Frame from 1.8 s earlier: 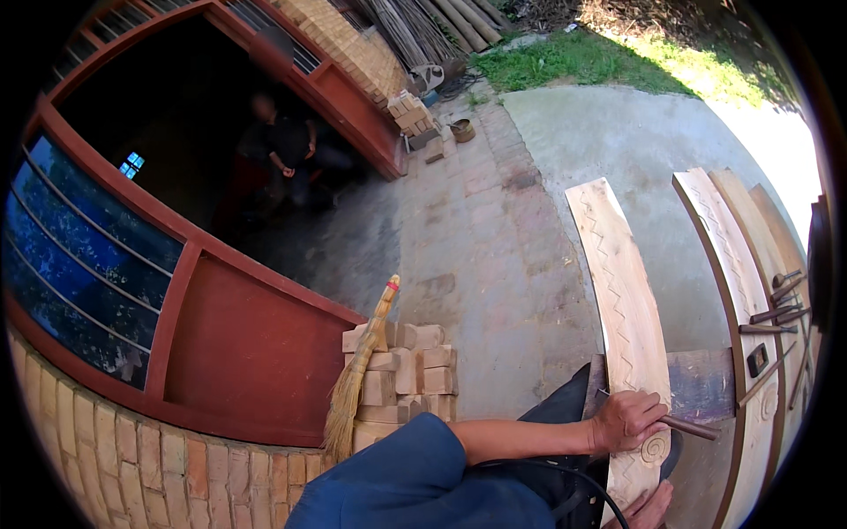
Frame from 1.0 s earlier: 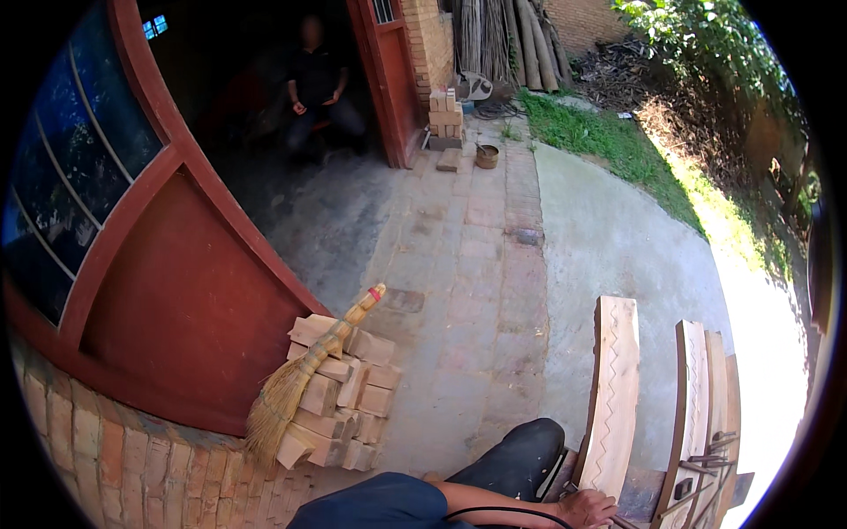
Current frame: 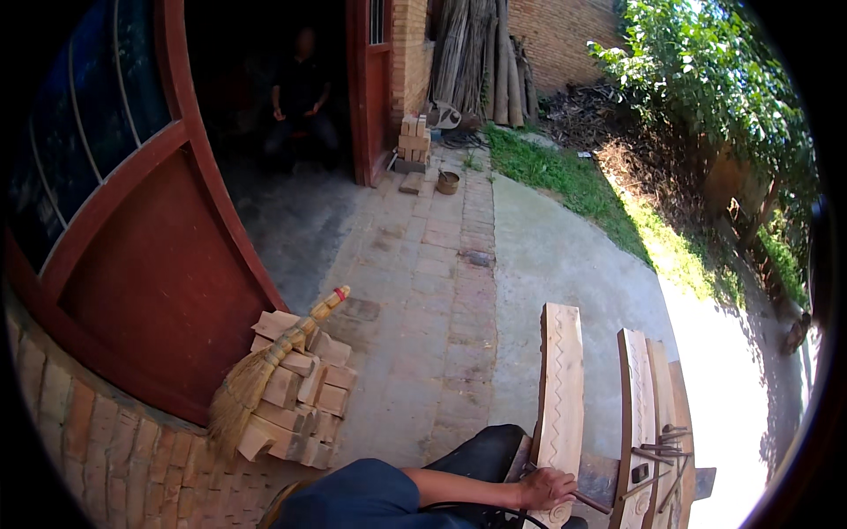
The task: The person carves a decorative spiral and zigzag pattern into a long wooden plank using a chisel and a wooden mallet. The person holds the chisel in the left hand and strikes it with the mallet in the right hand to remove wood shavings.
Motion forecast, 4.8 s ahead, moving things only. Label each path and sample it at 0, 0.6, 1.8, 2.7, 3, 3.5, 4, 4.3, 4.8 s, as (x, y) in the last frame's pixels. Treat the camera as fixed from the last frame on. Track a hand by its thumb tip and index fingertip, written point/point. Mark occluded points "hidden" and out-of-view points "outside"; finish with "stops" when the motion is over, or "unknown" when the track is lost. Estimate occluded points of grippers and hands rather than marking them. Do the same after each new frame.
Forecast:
long chisel with dark wooden handle: (573, 493) (569, 498) outside outside outside outside outside outside outside
left hand: (569, 499)/(567, 489) (566, 502)/(566, 492) outside outside outside outside outside outside outside
right hand: (564, 485)/(577, 471) outside/(588, 523) outside outside outside outside outside outside outside

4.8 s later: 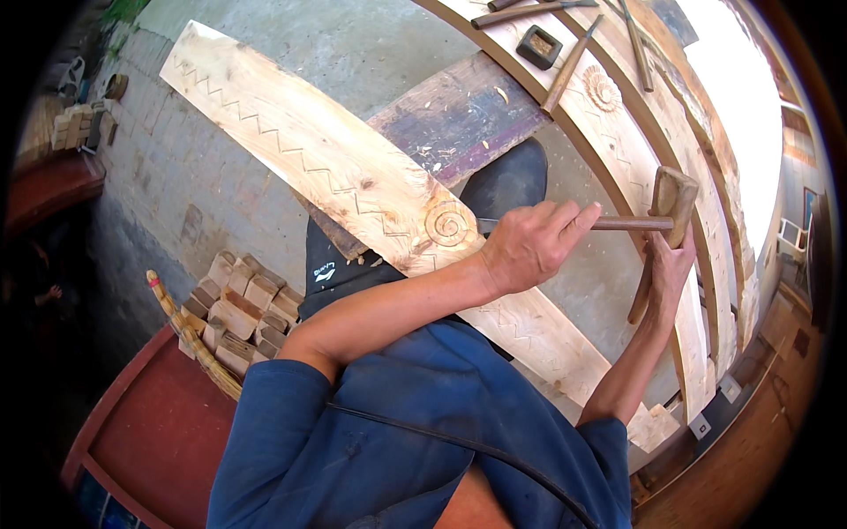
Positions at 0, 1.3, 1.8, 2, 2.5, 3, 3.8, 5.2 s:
long chisel with dark wooden handle: (582, 224) (576, 214) (573, 204) (573, 202) (570, 203) (570, 269) (577, 244) (580, 180)
wooden mallet: (666, 238) (674, 235) (680, 228) (673, 216) (668, 219) (670, 252) (673, 263) (702, 191)
left hand: (568, 232)/(596, 206) (562, 223)/(588, 200) (564, 214)/(585, 189) (562, 212)/(584, 186) (558, 214)/(581, 189) (557, 276)/(589, 255) (563, 248)/(588, 231) (553, 193)/(585, 156)
right hand: (652, 222)/(661, 211) (659, 223)/(673, 210) (664, 218)/(676, 206) (660, 210)/(679, 192) (654, 214)/(672, 194) (655, 241)/(668, 227) (654, 252)/(674, 238) (674, 182)/(692, 167)

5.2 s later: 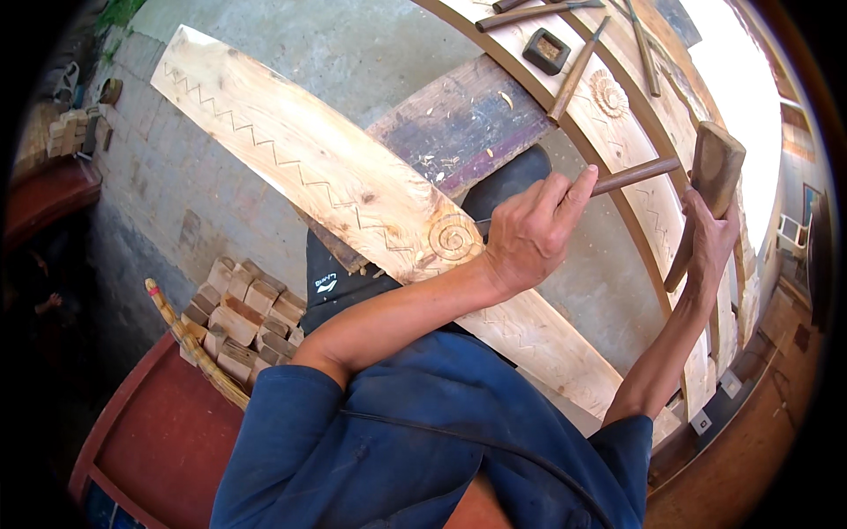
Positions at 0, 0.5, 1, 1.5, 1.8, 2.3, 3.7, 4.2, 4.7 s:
long chisel with dark wooden handle: (586, 190) (582, 186) (574, 181) (584, 236) (596, 246) (592, 223) (576, 204) (574, 205) (544, 143)
wooden mallet: (707, 198) (703, 185) (690, 169) (689, 186) (685, 207) (680, 204) (675, 209) (670, 214) (666, 221)
left hand: (559, 203)/(592, 167) (558, 202)/(588, 164) (553, 201)/(578, 160) (561, 250)/(596, 216) (577, 253)/(616, 226) (574, 232)/(603, 203) (568, 215)/(586, 186) (565, 217)/(583, 189) (532, 160)/(539, 127)
right hand: (679, 190)/(697, 173) (674, 177)/(689, 156) (662, 167)/(677, 140) (667, 179)/(681, 160) (665, 199)/(678, 183) (660, 198)/(675, 181) (656, 208)/(676, 183) (650, 212)/(670, 186) (646, 219)/(665, 193)

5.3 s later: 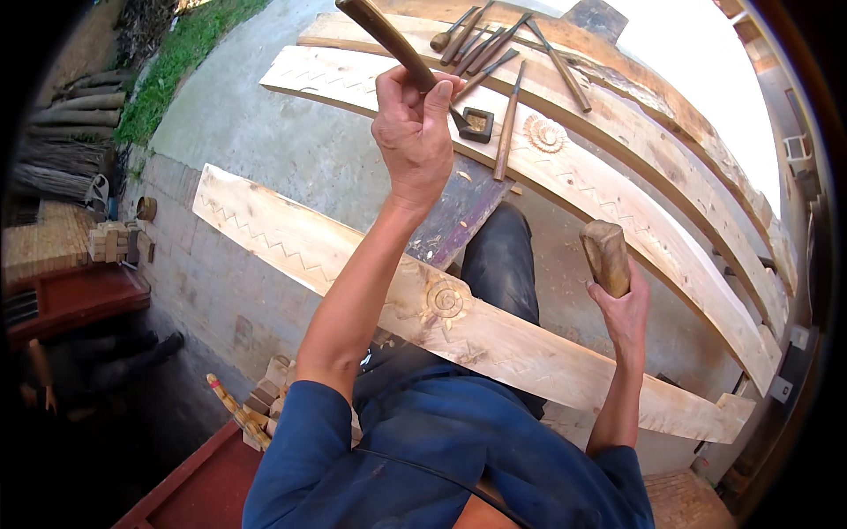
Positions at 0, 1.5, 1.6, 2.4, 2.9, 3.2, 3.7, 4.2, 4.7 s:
long chisel with dark wooden handle: (413, 62) (494, 163) (494, 160) (448, 180) (476, 255) (426, 237) (476, 199) (485, 191) (488, 196)
wooden mallet: (613, 275) (574, 331) (574, 331) (575, 297) (570, 294) (576, 284) (571, 197) (577, 156) (578, 129)
left hand: (447, 83)/(429, 75) (497, 169)/(475, 167) (495, 165)/(474, 164) (456, 205)/(459, 198) (459, 285)/(454, 282) (427, 257)/(435, 268) (481, 231)/(485, 215) (489, 226)/(491, 212) (490, 230)/(493, 216)
right hand: (593, 286)/(611, 249) (561, 332)/(581, 294) (561, 332)/(581, 294) (558, 307)/(577, 263) (552, 302)/(573, 258) (554, 293)/(575, 250) (543, 213)/(565, 168) (542, 169)/(566, 133) (543, 137)/(554, 118)

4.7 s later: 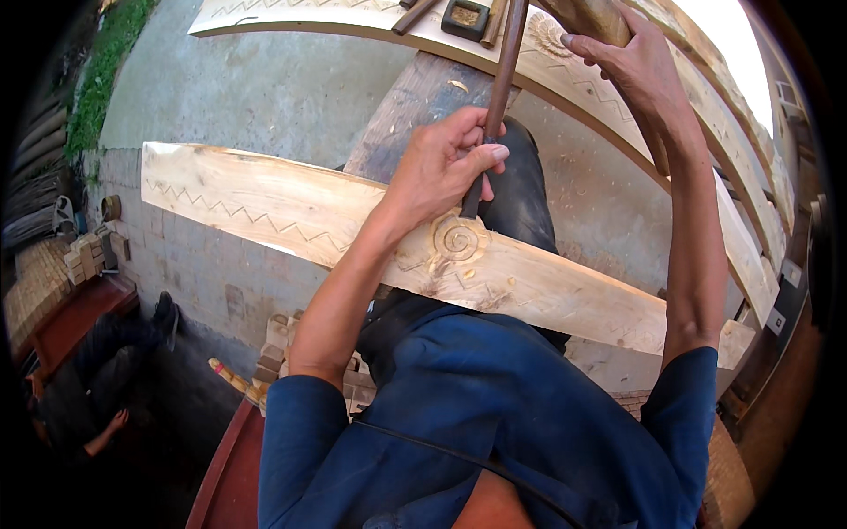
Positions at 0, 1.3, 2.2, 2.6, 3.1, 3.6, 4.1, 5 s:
long chisel with dark wooden handle: (496, 108) (507, 118) (478, 103) (480, 102) (477, 106) (482, 108) (470, 107) (518, 113)
wooden mallet: (610, 33) outside (597, 9) hidden hidden hidden (614, 11) (641, 47)
left hand: (504, 150)/(504, 132) (507, 167)/(506, 151) (492, 144)/(490, 129) (494, 147)/(490, 132) (491, 152)/(487, 140) (494, 159)/(489, 148) (487, 144)/(490, 136) (517, 155)/(520, 143)
right hand: (569, 38)/(575, 17) (573, 40)/outside (574, 33)/outside outside outside (543, 10)/outside (583, 28)/outside (616, 68)/(622, 17)

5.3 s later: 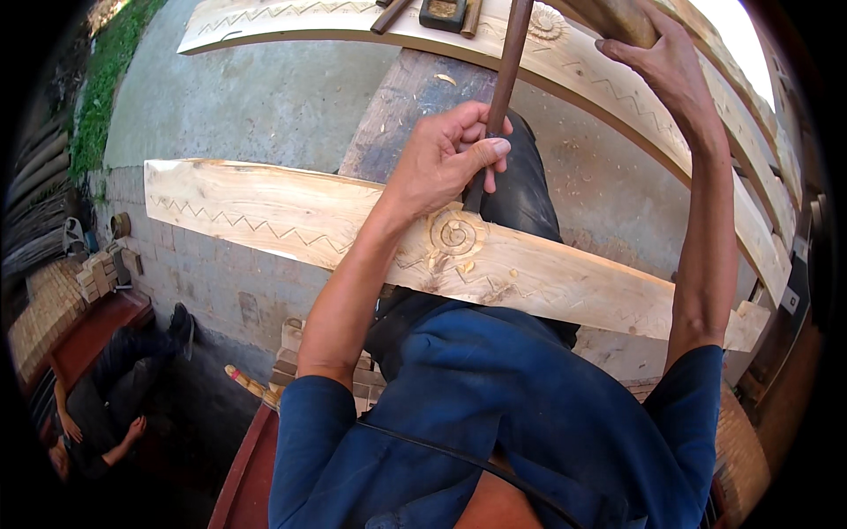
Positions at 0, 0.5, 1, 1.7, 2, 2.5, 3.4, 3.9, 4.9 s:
long chisel with dark wooden handle: (500, 101) (520, 108) (521, 115) (518, 118) (398, 176) (524, 271) (342, 140) (344, 138) (350, 138)
wooden mallet: (627, 25) (620, 26) (621, 30) (609, 29) (638, 71) (631, 86) (420, 8) (318, 30) hidden
left hand: (508, 147)/(510, 135) (518, 154)/(523, 140) (519, 156)/(522, 146) (516, 160)/(516, 152) (413, 217)/(419, 206) (487, 299)/(486, 280) (392, 163)/(372, 146) (395, 162)/(376, 146) (399, 167)/(380, 149)
right hand: (603, 49)/outside (608, 43)/outside (611, 53)/(618, 10) (596, 54)/(605, 7) (615, 90)/(625, 40) (607, 110)/(615, 50) (415, 45)/outside (344, 29)/outside (274, 27)/(267, 11)

